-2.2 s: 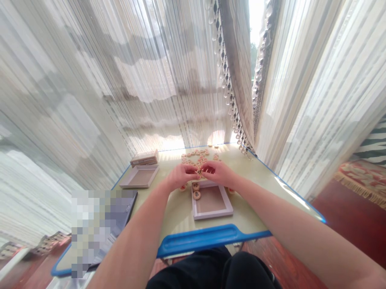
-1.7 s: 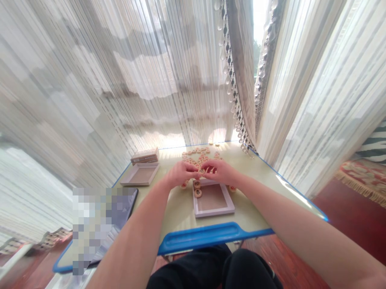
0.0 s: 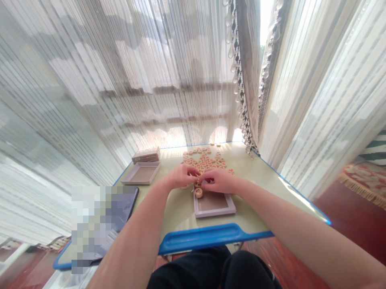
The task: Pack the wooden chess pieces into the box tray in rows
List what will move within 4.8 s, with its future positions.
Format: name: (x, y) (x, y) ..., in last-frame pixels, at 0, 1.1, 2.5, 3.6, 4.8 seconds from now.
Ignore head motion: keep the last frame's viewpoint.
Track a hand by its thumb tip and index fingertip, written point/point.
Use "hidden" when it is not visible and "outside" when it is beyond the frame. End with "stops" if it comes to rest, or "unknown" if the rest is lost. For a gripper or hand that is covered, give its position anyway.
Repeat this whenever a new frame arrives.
round wooden chess piece: hidden hidden (198, 153) (204, 199) (203, 204)
left hand: (198, 180)/(201, 178) (196, 179)/(199, 178) (175, 164)/(179, 158) (177, 175)/(183, 176) (188, 188)/(191, 190)
right hand: (205, 187)/(199, 186) (205, 184)/(199, 181) (199, 156)/(199, 154) (209, 202)/(206, 196) (205, 205)/(212, 202)

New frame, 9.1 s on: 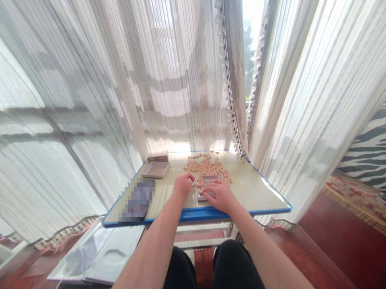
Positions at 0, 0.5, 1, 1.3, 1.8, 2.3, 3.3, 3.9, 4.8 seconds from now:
round wooden chess piece: hidden hidden hidden hidden hidden hidden (205, 167) (211, 169) (208, 180)
left hand: (188, 179)/(194, 181) (188, 179)/(194, 181) (187, 168)/(191, 167) (190, 166)/(194, 167) (192, 169)/(194, 171) (194, 169)/(195, 170) (203, 169)/(205, 165) (194, 164)/(198, 162) (186, 166)/(189, 169)
right hand: (205, 193)/(203, 194) (204, 193)/(203, 193) (208, 187)/(206, 189) (208, 187)/(206, 190) (217, 162)/(214, 162) (217, 166)/(213, 167) (208, 166)/(206, 166) (211, 170)/(210, 170) (210, 183)/(209, 182)

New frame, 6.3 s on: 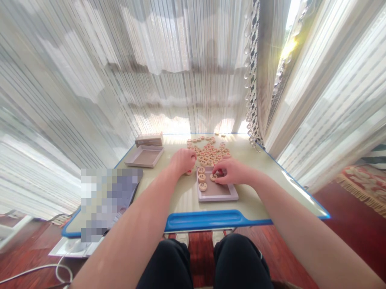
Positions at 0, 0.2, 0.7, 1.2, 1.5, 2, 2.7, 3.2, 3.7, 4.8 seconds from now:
round wooden chess piece: (213, 177) (213, 177) (219, 162) (236, 155) hidden hidden hidden hidden hidden hidden
left hand: (191, 157)/(195, 161) (191, 157)/(194, 160) (189, 154)/(193, 153) (188, 153)/(191, 151) (186, 153)/(191, 150) (189, 154)/(192, 153) (186, 153)/(192, 153) (183, 154)/(191, 147) (187, 159)/(196, 155) (201, 154)/(201, 152)
right hand: (217, 181)/(215, 177) (215, 180)/(214, 177) (218, 165)/(218, 163) (235, 153)/(237, 153) (232, 157)/(230, 156) (233, 156)/(231, 157) (238, 152)/(232, 149) (224, 153)/(219, 149) (224, 153)/(219, 152) (221, 158)/(218, 155)

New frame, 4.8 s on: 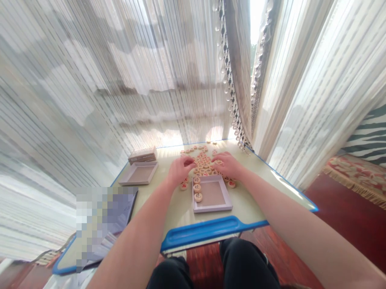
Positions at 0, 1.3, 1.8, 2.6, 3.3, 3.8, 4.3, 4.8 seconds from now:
round wooden chess piece: (195, 164) (200, 166) (203, 173) (195, 190) stops
left hand: (195, 164)/(195, 162) (201, 166)/(200, 164) (191, 163)/(195, 162) (187, 162)/(191, 164) (188, 163)/(192, 163) (196, 166)/(196, 174) (196, 164)/(196, 172) (186, 157)/(188, 157)
right hand: (214, 166)/(211, 163) (204, 171)/(200, 165) (206, 175)/(206, 171) (200, 194)/(199, 191) (209, 166)/(204, 164) (207, 167)/(203, 169) (209, 163)/(208, 167) (211, 167)/(206, 163)

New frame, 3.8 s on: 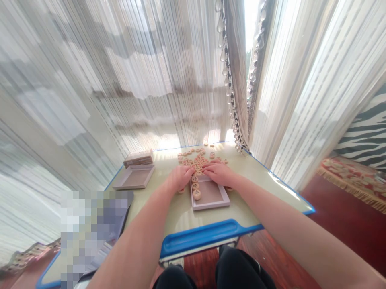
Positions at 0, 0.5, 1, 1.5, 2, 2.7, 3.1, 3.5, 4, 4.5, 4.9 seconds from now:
left hand: (194, 169)/(194, 177) (194, 167)/(193, 175) (183, 160)/(186, 160) (170, 169)/(170, 155) (172, 168)/(177, 159) (174, 165)/(180, 162) (171, 167)/(177, 164) (171, 167)/(177, 164) (173, 165)/(178, 164) (175, 165)/(179, 164) (179, 168)/(186, 165)
right hand: (204, 170)/(201, 172) (207, 166)/(206, 170) (209, 170)/(204, 166) (207, 171)/(204, 169) (207, 172)/(202, 171) (207, 173)/(204, 174) (211, 168)/(206, 168) (207, 172)/(209, 170) (210, 170)/(210, 169) (209, 176)/(212, 174) (207, 171)/(209, 167)

